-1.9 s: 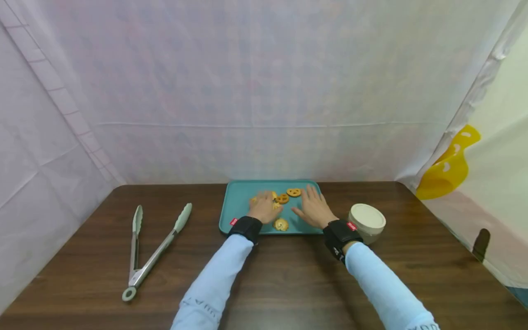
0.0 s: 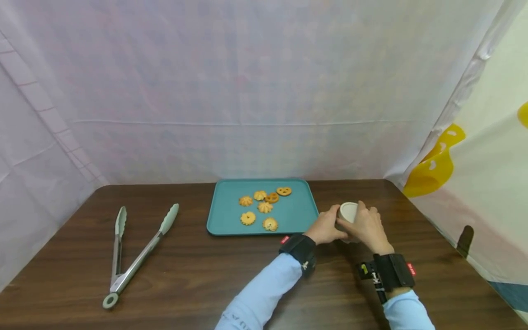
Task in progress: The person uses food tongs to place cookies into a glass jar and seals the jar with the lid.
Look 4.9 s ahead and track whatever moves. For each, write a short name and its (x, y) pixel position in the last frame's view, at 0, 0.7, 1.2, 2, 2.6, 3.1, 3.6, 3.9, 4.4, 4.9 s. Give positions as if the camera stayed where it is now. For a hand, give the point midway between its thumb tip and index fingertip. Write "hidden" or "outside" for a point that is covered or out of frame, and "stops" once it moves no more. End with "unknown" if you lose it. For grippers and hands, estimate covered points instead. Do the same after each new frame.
clear glass jar: (350, 233) (339, 233) (305, 239) (271, 251) stops
white round jar lid: (352, 214) (342, 210) (304, 221) (271, 234) stops
left hand: (342, 219) (334, 217) (303, 228) (271, 238) (270, 242) stops
right hand: (347, 211) (332, 211) (294, 219) (260, 234) (258, 238) stops

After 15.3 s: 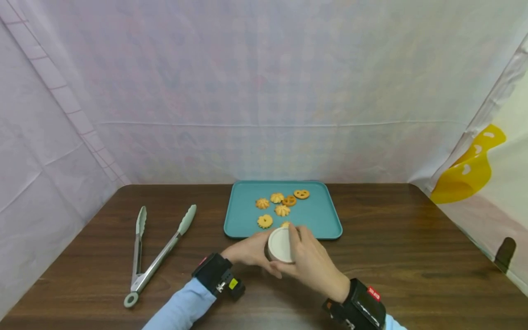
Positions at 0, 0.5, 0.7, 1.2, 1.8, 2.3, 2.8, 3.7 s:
clear glass jar: hidden (286, 264) (286, 264) (286, 257) (286, 255) stops
white round jar lid: (284, 245) (285, 244) (285, 244) (295, 236) (331, 238) (336, 248) (336, 257) (340, 255)
right hand: (278, 242) (277, 243) (277, 242) (286, 233) (324, 237) (330, 248) (330, 258) (291, 246)

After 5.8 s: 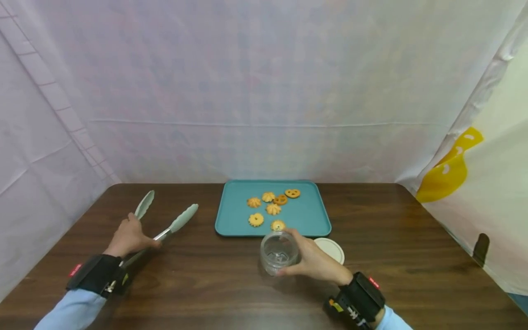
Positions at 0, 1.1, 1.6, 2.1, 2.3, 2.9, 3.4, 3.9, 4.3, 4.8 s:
metal tongs with pale green tips: hidden (211, 216) (213, 222) (214, 224) (214, 224) (215, 223) (223, 224) (233, 237) stops
round scalloped cookie with dark center: (256, 219) (256, 219) (256, 219) (256, 217) (256, 217) (260, 213) (270, 215) (282, 238) (282, 239) (279, 259)

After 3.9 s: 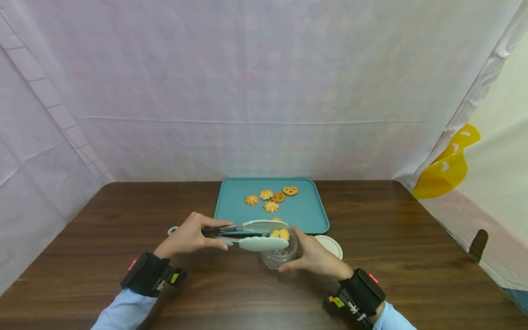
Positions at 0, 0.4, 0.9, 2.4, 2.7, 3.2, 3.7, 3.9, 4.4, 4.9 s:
metal tongs with pale green tips: (231, 236) (231, 236) (231, 236) (213, 208) (215, 208) (215, 210) (215, 210) (215, 210) (214, 210) (216, 214)
round scalloped cookie with dark center: (280, 236) (280, 237) (277, 256) stops
golden flower-shaped cookie: (252, 200) (252, 200) (252, 200) (252, 200) (252, 200) (252, 200) (251, 198) (251, 199) (252, 198) (262, 205)
left hand: (228, 235) (229, 237) (229, 236) (215, 208) (216, 208) (218, 210) (219, 210) (218, 210) (214, 210) (216, 216)

